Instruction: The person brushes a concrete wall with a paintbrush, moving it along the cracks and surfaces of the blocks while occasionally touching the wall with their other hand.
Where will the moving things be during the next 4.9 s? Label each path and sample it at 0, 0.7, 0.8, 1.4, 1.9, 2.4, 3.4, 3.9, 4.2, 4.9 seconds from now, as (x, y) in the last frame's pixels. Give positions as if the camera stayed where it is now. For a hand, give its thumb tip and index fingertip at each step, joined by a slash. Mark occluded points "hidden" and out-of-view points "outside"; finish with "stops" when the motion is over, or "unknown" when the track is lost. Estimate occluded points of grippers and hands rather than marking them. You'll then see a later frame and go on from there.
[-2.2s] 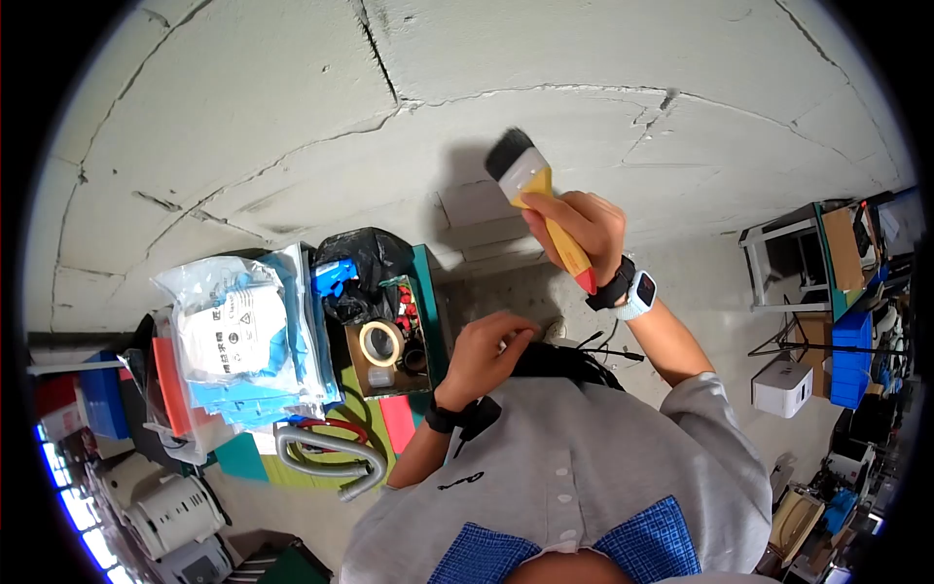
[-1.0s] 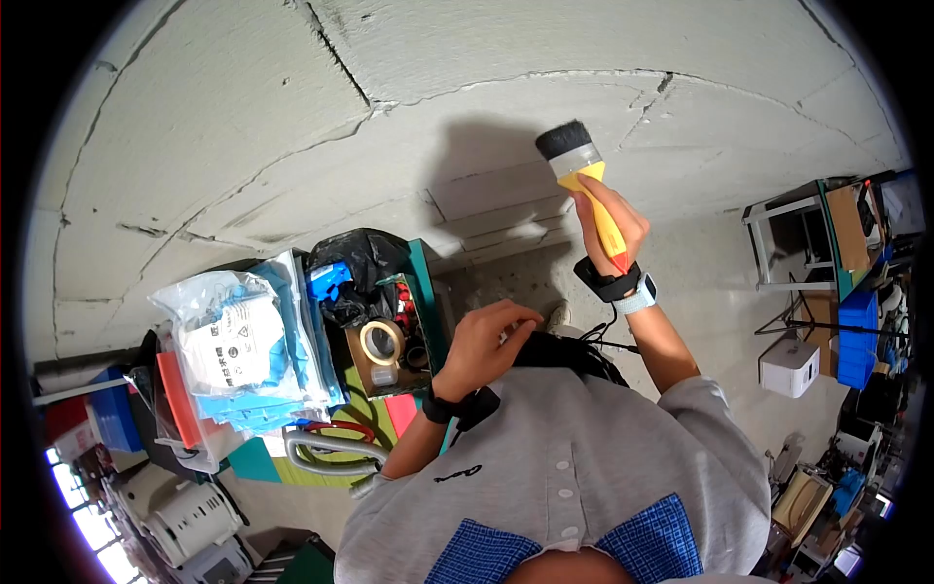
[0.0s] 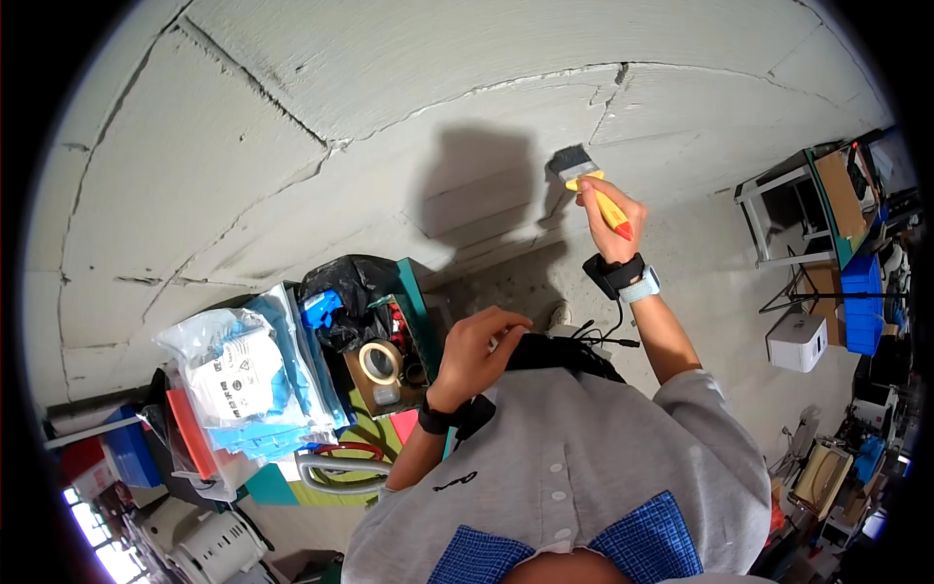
yellow-handled paintbrush: (588, 184) (598, 177) (601, 183) (611, 160) (530, 185) (491, 223) (549, 185) (506, 188) (473, 219) (433, 214)
left hand: (519, 325)/(525, 319) (524, 293)/(525, 289) (524, 293)/(525, 289) (505, 336)/(505, 330) (480, 382)/(481, 376) (485, 363)/(487, 357) (525, 320)/(525, 317) (459, 338)/(464, 331) (435, 334)/(439, 328) (434, 332)/(439, 323)
right hand: (586, 180)/(586, 174) (598, 182)/(599, 171) (598, 183)/(596, 172) (605, 161)/(602, 149) (528, 191)/(520, 178) (481, 222)/(479, 207) (537, 201)/(535, 176) (493, 202)/(491, 182) (466, 219)/(464, 204) (429, 224)/(427, 211)

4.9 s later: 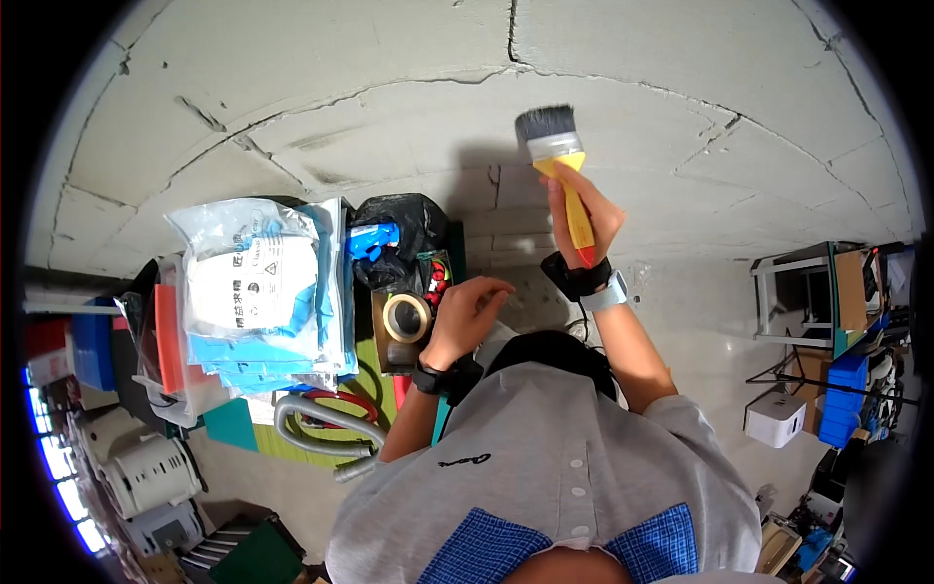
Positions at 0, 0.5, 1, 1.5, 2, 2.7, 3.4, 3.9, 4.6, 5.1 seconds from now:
yellow-handled paintbrush: (562, 171) (528, 197) (495, 204) (462, 197) (425, 184) (449, 195) (512, 180) (554, 199) (647, 189) (683, 199)
left hand: (502, 291)/(507, 285) (497, 286)/(503, 279) (482, 292)/(488, 284) (483, 290)/(488, 282) (483, 293)/(486, 285) (480, 292)/(486, 283) (495, 290)/(501, 282) (511, 291)/(516, 284) (535, 288)/(542, 284) (576, 278)/(582, 275)
right hand: (552, 180)/(558, 166) (519, 198)/(521, 182) (488, 202)/(489, 182) (449, 203)/(449, 178) (415, 203)/(414, 175) (440, 208)/(432, 190) (503, 193)/(504, 178) (547, 201)/(552, 187) (637, 193)/(644, 180) (680, 201)/(683, 194)

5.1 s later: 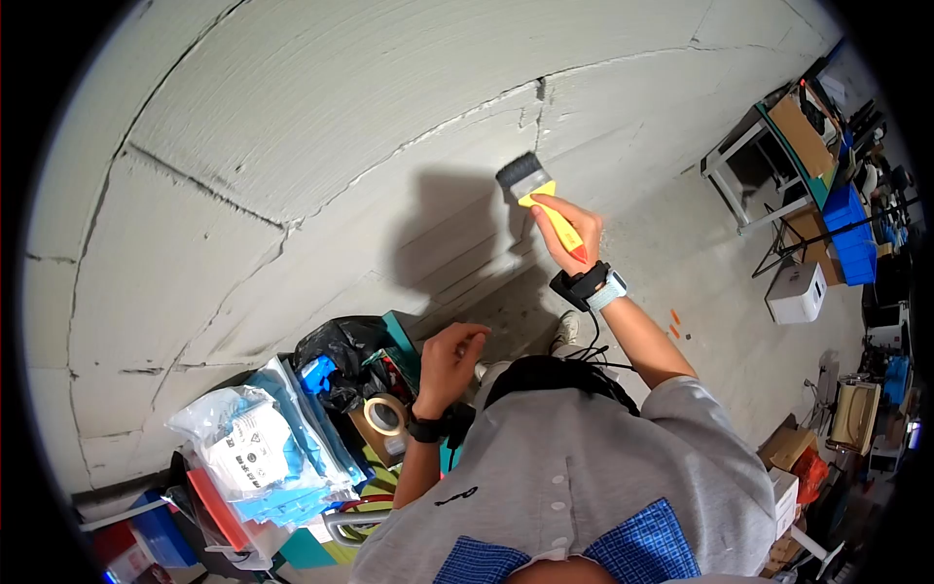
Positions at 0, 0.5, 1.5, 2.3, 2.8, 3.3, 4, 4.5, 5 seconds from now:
yellow-handled paintbrush: (541, 199) (587, 176) (652, 147) (674, 144) (686, 140) (761, 130) (764, 83) (760, 86) (754, 80)
left hand: (479, 334)/(484, 327) (525, 296)/(530, 289) (608, 240)/(609, 237) (567, 260)/(570, 256) (578, 257)/(583, 255) (646, 228)/(648, 224) (709, 195)/(708, 193) (661, 189)/(659, 187) (692, 167)/(689, 162)
right hand: (539, 204)/(539, 194) (582, 177)/(582, 168) (651, 150)/(649, 141) (671, 140)/(666, 138) (688, 135)/(678, 135) (760, 129)/(758, 128) (775, 86)/(766, 76) (768, 84)/(756, 77) (758, 82)/(751, 73)

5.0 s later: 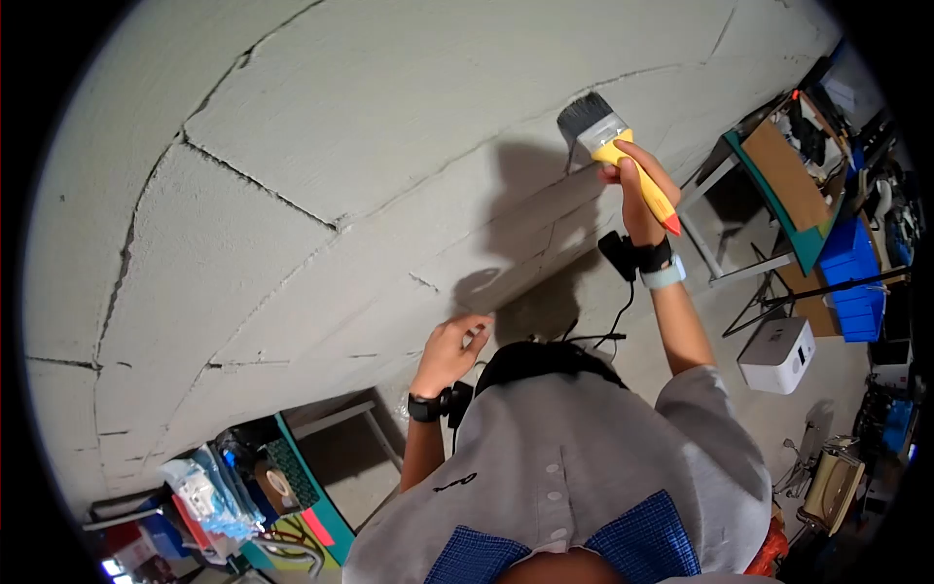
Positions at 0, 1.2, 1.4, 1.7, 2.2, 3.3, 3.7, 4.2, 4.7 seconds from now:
yellow-handled paintbrush: (616, 153) (627, 159) (611, 160) (620, 148) (610, 169) (613, 177) (608, 189) (602, 196) (618, 194)
left hand: (482, 327)/(487, 315) (525, 333)/(528, 318) (530, 332)/(531, 318) stops
right hand: (622, 157)/(613, 139) (623, 162)/(620, 145) (612, 164)/(610, 149) (620, 157)/(617, 142) (611, 169)/(609, 156) (613, 179)/(607, 170) (608, 191)/(604, 180) (604, 198)/(601, 187) (616, 192)/(613, 182)

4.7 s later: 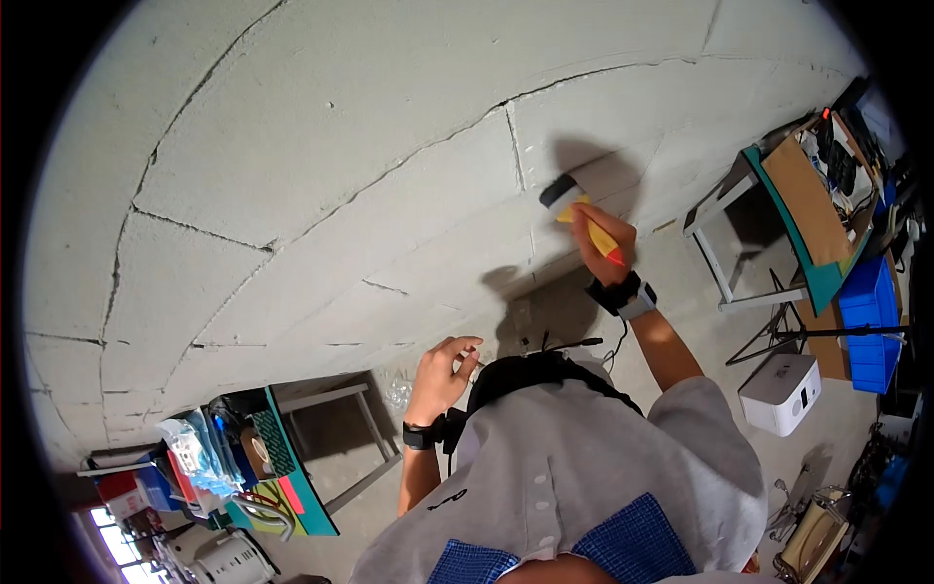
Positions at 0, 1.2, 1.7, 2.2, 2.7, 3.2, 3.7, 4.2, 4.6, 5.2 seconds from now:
yellow-handled paintbrush: (578, 213) (585, 142) (589, 137) (685, 109) (733, 110) (739, 107) (730, 93) (753, 93) (775, 91) (801, 97)
left hand: (475, 350)/(478, 338) (452, 333)/(458, 323) (447, 332)/(455, 321) (534, 317)/(540, 304) (614, 312)/(616, 299) (614, 300)/(616, 290) (569, 298)/(574, 288) (596, 283)/(600, 272) (683, 244)/(683, 235) (690, 246)/(687, 238)
right hand: (576, 211)/(574, 200) (595, 153)/(583, 122) (597, 148)/(582, 126) (680, 118)/(674, 105) (721, 113)/(722, 99) (732, 113)/(732, 97) (737, 100)/(732, 86) (756, 101)/(753, 88) (777, 98)/(777, 87) (801, 98)/(802, 91)

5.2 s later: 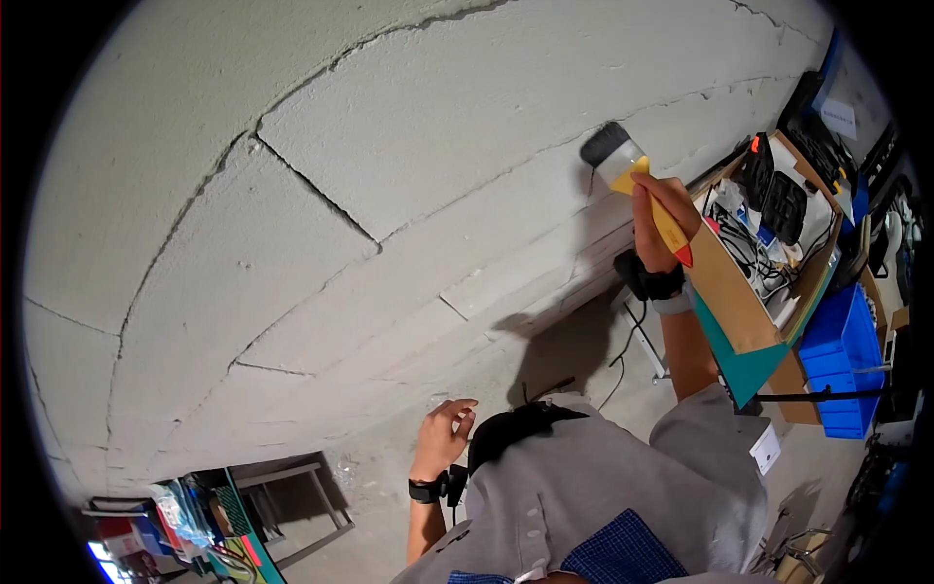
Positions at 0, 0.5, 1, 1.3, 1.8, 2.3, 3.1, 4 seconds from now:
yellow-handled paintbrush: (633, 181) (625, 177) (610, 215) (611, 221) (602, 239) (598, 217) (592, 236) (577, 227)
left hand: (472, 409)/(475, 398) (493, 402)/(496, 390) (492, 397)/(495, 387) (492, 399)/(496, 387) (490, 399)/(495, 387) (487, 401)/(491, 389) (493, 403)/(497, 390) (483, 405)/(488, 392)
right hand: (635, 181)/(633, 170) (632, 179)/(632, 169) (615, 210)/(615, 202) (614, 221)/(616, 213) (605, 229)/(607, 222) (600, 208)/(603, 205) (596, 226)/(598, 218) (583, 217)/(582, 210)

